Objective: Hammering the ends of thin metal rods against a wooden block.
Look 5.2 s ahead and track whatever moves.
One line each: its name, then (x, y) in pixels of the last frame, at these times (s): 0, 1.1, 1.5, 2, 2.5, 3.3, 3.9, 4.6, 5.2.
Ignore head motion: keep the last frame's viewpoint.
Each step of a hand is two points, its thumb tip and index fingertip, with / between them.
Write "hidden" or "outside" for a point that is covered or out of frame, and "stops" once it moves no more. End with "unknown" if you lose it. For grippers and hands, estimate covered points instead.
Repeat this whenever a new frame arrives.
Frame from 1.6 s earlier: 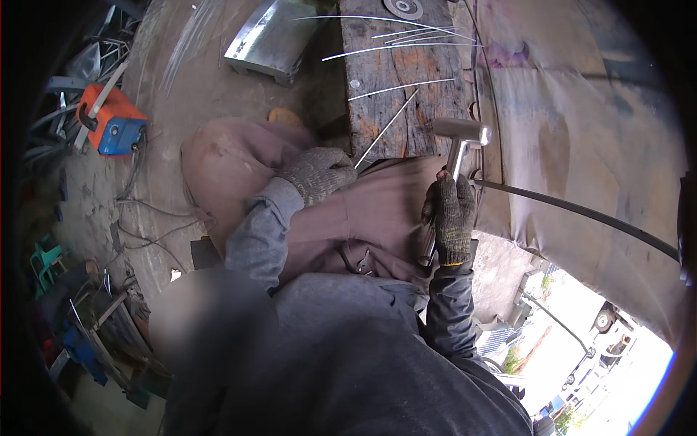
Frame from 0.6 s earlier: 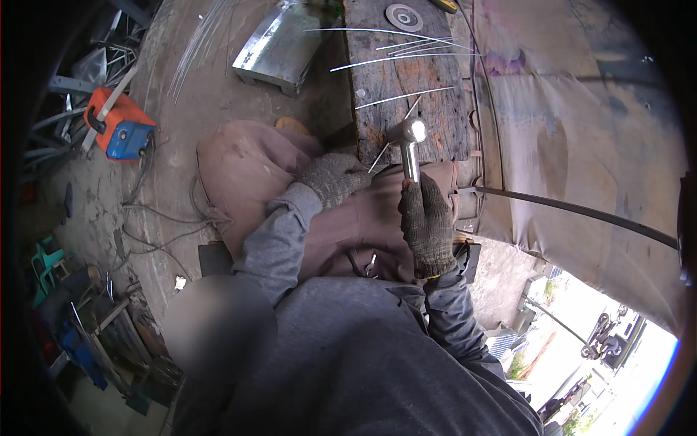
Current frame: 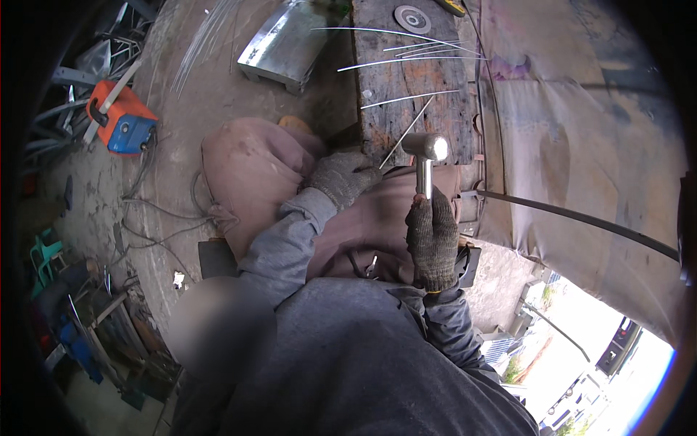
steel hammer: (424, 172) (414, 172) (418, 171) (417, 158) (424, 136) (426, 168) (416, 168) (414, 182) (462, 161)
thin metal rod: (407, 131) (411, 124) (409, 127) (393, 148) (393, 146) (397, 141) (403, 134) (403, 133) (407, 154)
left hand: (376, 176)/(369, 170) (391, 169)/(366, 163) (385, 174)/(366, 165) (369, 192)/(364, 179) (366, 194)/(364, 180) (368, 191)/(364, 182) (376, 183)/(371, 173) (377, 181)/(370, 172) (397, 187)/(397, 176)
right hand: (417, 202)/(415, 192) (411, 199)/(412, 190) (414, 201)/(416, 189) (416, 186)/(412, 183) (418, 167)/(417, 163) (422, 190)/(420, 186) (412, 194)/(413, 186) (407, 207)/(414, 192) (455, 175)/(444, 177)

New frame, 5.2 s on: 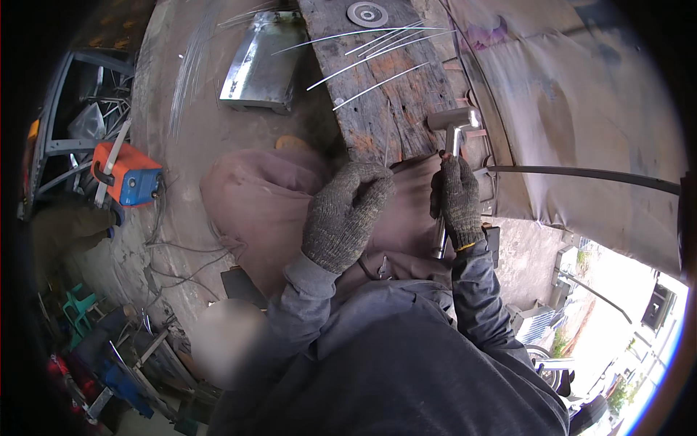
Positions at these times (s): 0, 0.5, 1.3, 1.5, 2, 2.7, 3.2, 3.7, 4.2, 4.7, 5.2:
steel hammer: (452, 143) (439, 144) (440, 146) (439, 147) (441, 147) (401, 145) (396, 141) (441, 144) (441, 138) (426, 142) (421, 139)
thin metal rod: (386, 153) (405, 152) (419, 148) (382, 154) (369, 157) (368, 158) (363, 152) (381, 150) (391, 143) (376, 139) (383, 140)
left hand: (383, 188)/(382, 176) (417, 173)/(396, 132) (430, 173)/(405, 129) (382, 188)/(372, 167) (345, 212)/(344, 201) (347, 207)/(342, 202) (342, 207)/(339, 201) (361, 199)/(360, 199) (369, 187)/(373, 174) (368, 185)/(366, 177) (367, 192)/(362, 189)
right hand: (448, 159)/(438, 164) (433, 165)/(430, 167) (432, 169)/(429, 163) (431, 170)/(431, 163) (434, 166)/(430, 160) (414, 166)/(407, 164) (398, 168)/(398, 164) (443, 158)/(431, 159) (442, 157)/(436, 152) (431, 157)/(420, 163) (428, 159)/(419, 172)

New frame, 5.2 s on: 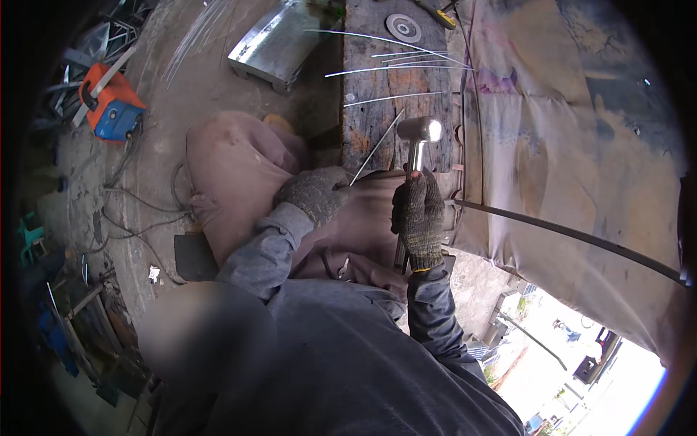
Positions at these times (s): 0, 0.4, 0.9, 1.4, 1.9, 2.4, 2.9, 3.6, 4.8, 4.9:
steel hammer: (416, 155) (401, 153) (424, 160) (422, 158) (423, 156) (420, 158) (420, 158) (421, 157) (410, 151) (413, 149)
thin metal rod: (377, 146) (377, 145) (377, 141) (410, 177) (422, 167) (371, 151) (355, 163) (370, 151) stops
left hand: (348, 190)/(342, 187) (347, 190)/(342, 183) (352, 192)/(348, 181) (398, 194)/(397, 167) (431, 196)/(422, 151) (345, 189)/(340, 167) (310, 198)/(308, 188) (330, 188)/(326, 182) stops
right hand: (418, 175)/(404, 184) (401, 176)/(392, 177) (424, 172)/(409, 174) (415, 180)/(406, 171) (410, 182)/(420, 167) (413, 181)/(404, 181) (411, 177)/(399, 176) (420, 171)/(402, 172) (414, 167)/(403, 174) (410, 166)/(401, 174)

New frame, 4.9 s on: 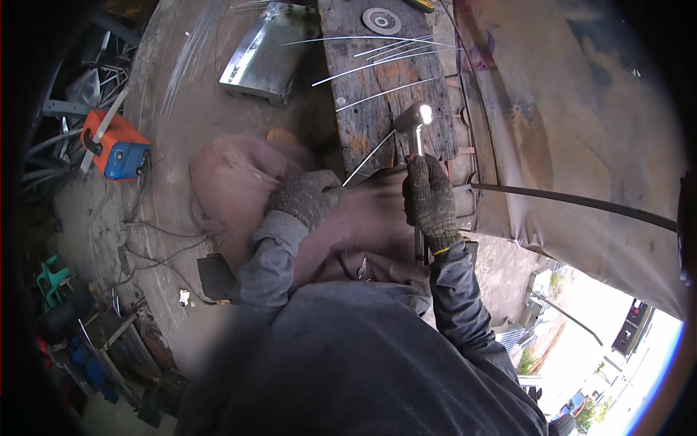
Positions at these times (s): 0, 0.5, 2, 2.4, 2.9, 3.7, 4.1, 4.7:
steel hammer: (415, 142) (415, 148) (436, 150) (435, 151) (435, 152) (437, 154) (421, 160) (422, 156)
thin metal rod: (372, 152) (374, 152) (417, 157) (423, 154) (361, 144) stops
left hand: (338, 193)/(334, 189) (340, 193)/(335, 190) (417, 179)/(408, 145) (435, 180)/(411, 125) (321, 182)/(316, 168) (300, 165)/(300, 158) (296, 166)/(301, 157) (302, 165)/(303, 155)
right hand: (414, 159)/(407, 169) (416, 168)/(407, 172) (431, 167)/(420, 172) (431, 166)/(418, 170) (432, 170)/(417, 168) (435, 167)/(423, 175) (420, 179)/(414, 186) (418, 175)/(409, 183)

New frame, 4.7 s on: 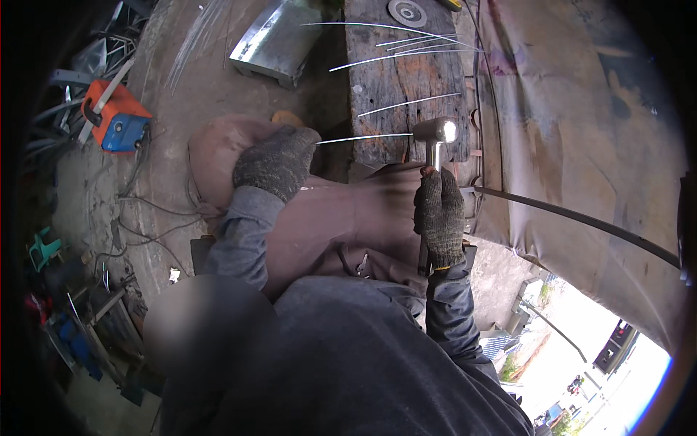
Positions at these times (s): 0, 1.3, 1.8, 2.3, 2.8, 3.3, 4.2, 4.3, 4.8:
steel hammer: (433, 155) (437, 166) (423, 151) (409, 151) (413, 160) (458, 173) stops
thin metal rod: (369, 136) (386, 129) (384, 132) (382, 135) (387, 132) (416, 162) (435, 166) (418, 159) (372, 147)
left hand: (308, 151)/(310, 141) (326, 158)/(330, 149) (328, 156)/(330, 148) (328, 161)/(329, 152) (330, 154)/(328, 146) (410, 190)/(402, 162) (426, 203)/(424, 189) (382, 213)/(387, 193) (314, 179)/(316, 168)
right hand: (428, 174)/(417, 181) (432, 181)/(421, 182) (420, 173)/(413, 172) (405, 175)/(404, 173) (407, 182)/(402, 178) (463, 184)/(441, 185) stops

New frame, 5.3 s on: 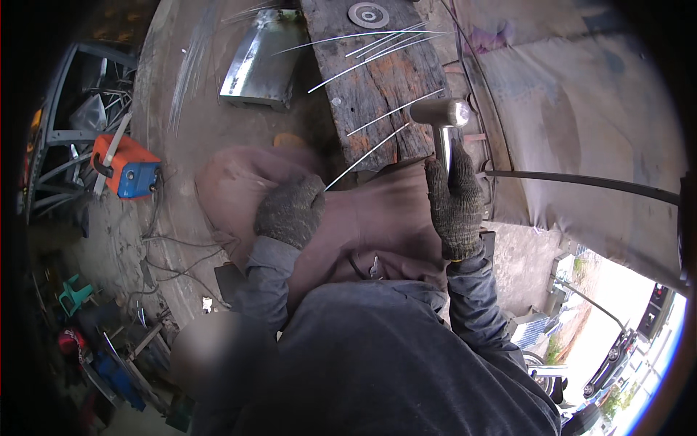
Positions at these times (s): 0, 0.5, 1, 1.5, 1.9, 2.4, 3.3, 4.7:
steel hammer: (444, 142) (431, 146) (423, 152) (442, 152) (457, 152) (466, 160) (449, 160) (448, 158)
thin metal rod: (367, 154) (371, 154) (373, 154) (371, 152) (397, 145) (442, 156) (379, 133) (378, 142)
left hand: (319, 197)/(315, 192) (320, 199)/(318, 194) (323, 196)/(319, 192) (323, 196)/(322, 186) (397, 165)/(390, 146) (450, 169)/(436, 127) (320, 162)/(326, 151) (338, 185)/(330, 175)
right hand: (434, 166)/(444, 154) (430, 169)/(443, 144) (427, 173)/(439, 145) (433, 171)/(455, 153) (447, 166)/(444, 162) (461, 171)/(455, 174) (442, 172)/(452, 162) (434, 165)/(422, 174)

